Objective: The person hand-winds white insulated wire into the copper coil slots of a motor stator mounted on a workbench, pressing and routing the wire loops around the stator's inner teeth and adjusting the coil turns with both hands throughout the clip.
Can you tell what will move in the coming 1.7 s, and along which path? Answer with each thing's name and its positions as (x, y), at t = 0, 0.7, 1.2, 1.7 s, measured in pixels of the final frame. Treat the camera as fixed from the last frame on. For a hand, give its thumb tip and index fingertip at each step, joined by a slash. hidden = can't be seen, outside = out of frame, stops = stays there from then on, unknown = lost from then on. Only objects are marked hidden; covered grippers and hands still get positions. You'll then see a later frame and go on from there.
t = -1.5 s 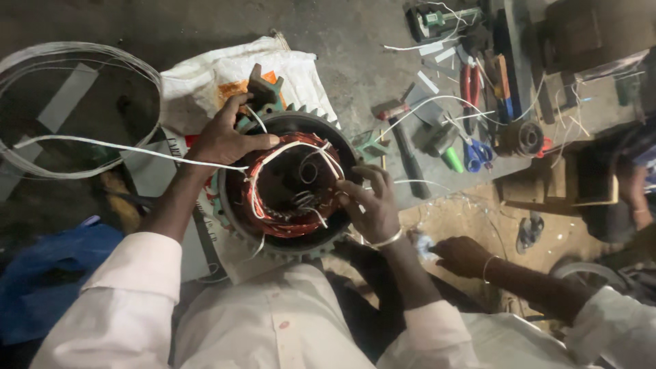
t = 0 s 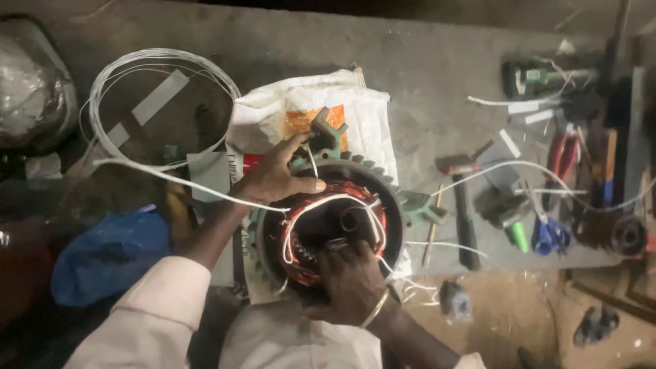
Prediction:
left hand: (325, 187)/(316, 130) (325, 190)/(325, 139) (331, 187)/(318, 116) (325, 177)/(311, 124)
right hand: (310, 316)/(323, 247) (394, 205)/(385, 192) (398, 223)/(390, 204) (393, 273)/(400, 256)

